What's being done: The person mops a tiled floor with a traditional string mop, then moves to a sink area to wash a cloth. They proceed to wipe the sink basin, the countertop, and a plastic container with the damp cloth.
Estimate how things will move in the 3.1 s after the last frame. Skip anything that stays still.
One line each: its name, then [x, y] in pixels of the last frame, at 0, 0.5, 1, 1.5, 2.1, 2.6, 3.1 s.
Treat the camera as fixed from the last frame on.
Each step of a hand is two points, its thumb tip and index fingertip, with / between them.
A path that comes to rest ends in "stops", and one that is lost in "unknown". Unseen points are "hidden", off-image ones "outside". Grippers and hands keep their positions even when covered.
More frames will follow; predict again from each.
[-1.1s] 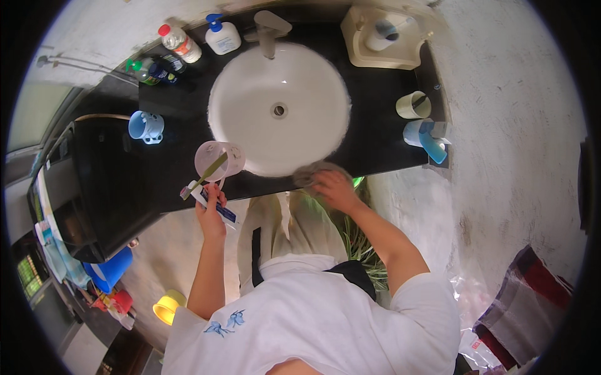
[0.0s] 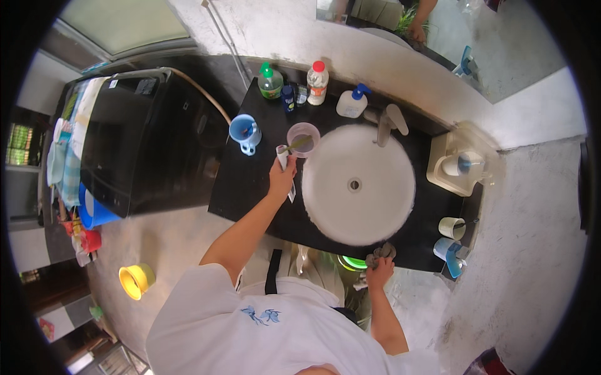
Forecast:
gray cloth: [381, 255] [317, 198] [312, 224] [306, 129] [268, 125] [280, 138] [281, 128]
pink cup with toothbrush: [303, 141] [289, 169] stops
white and blue toothpaste tubes: [286, 173] [263, 175] [247, 177] [243, 171] [235, 163] stops
blue handled cup with toothbrushes: [245, 131] [245, 131] [245, 131] [245, 131] [230, 134] [220, 109] [237, 83]
left hand: [293, 158]/[292, 162] [275, 187]/[275, 185] [255, 192]/[254, 176] [257, 190]/[252, 168] [234, 153]/[239, 158] [222, 127]/[228, 132] [250, 105]/[246, 102]
right hand: [373, 267]/[377, 263] [320, 211]/[323, 202] [314, 238]/[311, 231] [315, 147]/[307, 132] [265, 135]/[254, 119] [292, 150]/[276, 151] [278, 79]/[268, 70]

